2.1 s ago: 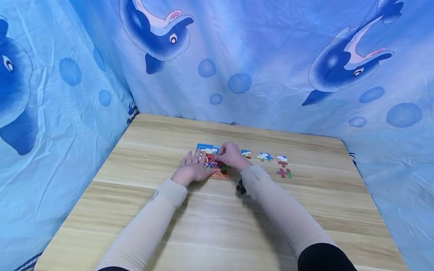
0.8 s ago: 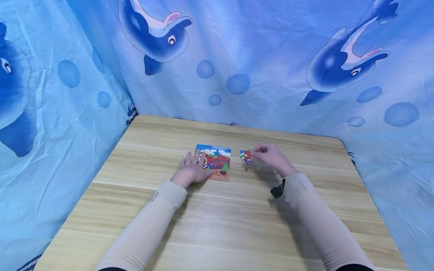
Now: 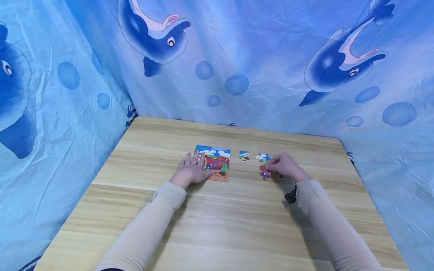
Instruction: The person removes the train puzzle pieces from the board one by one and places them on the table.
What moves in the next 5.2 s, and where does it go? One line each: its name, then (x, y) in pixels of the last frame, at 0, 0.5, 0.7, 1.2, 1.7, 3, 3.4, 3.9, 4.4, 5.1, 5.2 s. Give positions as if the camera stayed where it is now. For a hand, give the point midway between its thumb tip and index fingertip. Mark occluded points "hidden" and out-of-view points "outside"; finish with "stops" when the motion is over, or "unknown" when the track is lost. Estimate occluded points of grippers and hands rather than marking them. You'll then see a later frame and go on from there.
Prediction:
right hand: (264, 168) (264, 170) (263, 170) (263, 171) (265, 168) (238, 154) (228, 154) (216, 158) (207, 158) (199, 162) (199, 162)

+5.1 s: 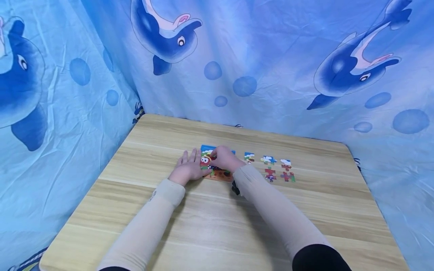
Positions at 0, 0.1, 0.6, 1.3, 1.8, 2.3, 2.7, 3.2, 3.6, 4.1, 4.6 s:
train face puzzle piece: (206, 160) (206, 160) (207, 160) (210, 155) (221, 154) (235, 159) (244, 163) (251, 168) stops
right hand: (204, 162) (204, 162) (206, 159) (208, 152) (222, 153) (235, 158) (244, 161) (250, 167) (247, 169) (248, 169) (239, 168)

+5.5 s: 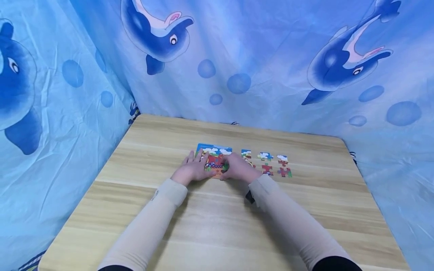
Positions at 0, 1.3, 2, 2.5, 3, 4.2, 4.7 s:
orange corner puzzle piece with brown rock: (222, 172) (223, 171) (229, 169) (245, 169) (258, 172) (288, 186) (288, 186)
right hand: (215, 172) (218, 166) (225, 164) (242, 162) (256, 167) (287, 185) (288, 185)

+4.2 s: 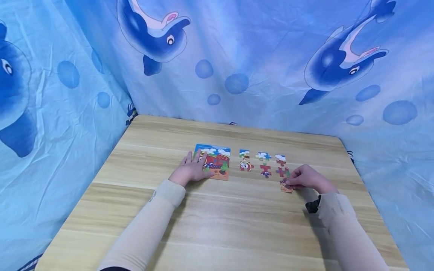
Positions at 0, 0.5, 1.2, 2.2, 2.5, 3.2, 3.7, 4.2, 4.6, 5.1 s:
orange edge puzzle piece with cactus and wheels: (213, 172) (213, 172) (213, 172) (213, 172) (213, 172) (213, 172) (211, 172) (210, 170) (209, 169) (225, 170)
left hand: (206, 163) (206, 163) (206, 163) (207, 162) (207, 163) (199, 163) (196, 162) stops
right hand: (285, 184) (286, 184) (268, 165) (223, 167) (218, 170) (207, 173) (208, 173) (208, 174) (209, 169) (227, 168)

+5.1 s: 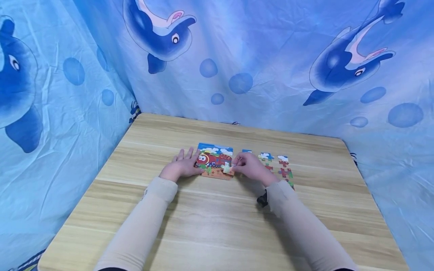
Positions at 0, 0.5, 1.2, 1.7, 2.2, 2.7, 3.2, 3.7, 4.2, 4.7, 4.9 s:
orange edge puzzle piece with cactus and wheels: (228, 169) (257, 177) (269, 184) (268, 183) (268, 183) (271, 185) stops
right hand: (230, 168) (259, 175) (270, 184) (269, 185) (269, 184) (256, 170) (225, 166) (207, 166) (201, 166) stops

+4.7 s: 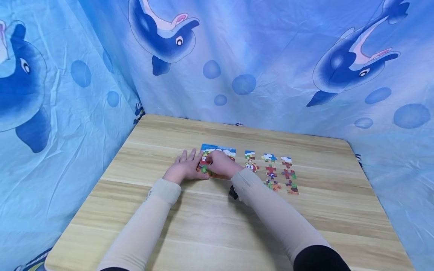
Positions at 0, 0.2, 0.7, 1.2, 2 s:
orange corner puzzle piece with green cactus: (204, 169) (205, 169) (210, 168) (233, 171) (251, 181)
right hand: (201, 166) (201, 164) (208, 161) (231, 165) (250, 180)

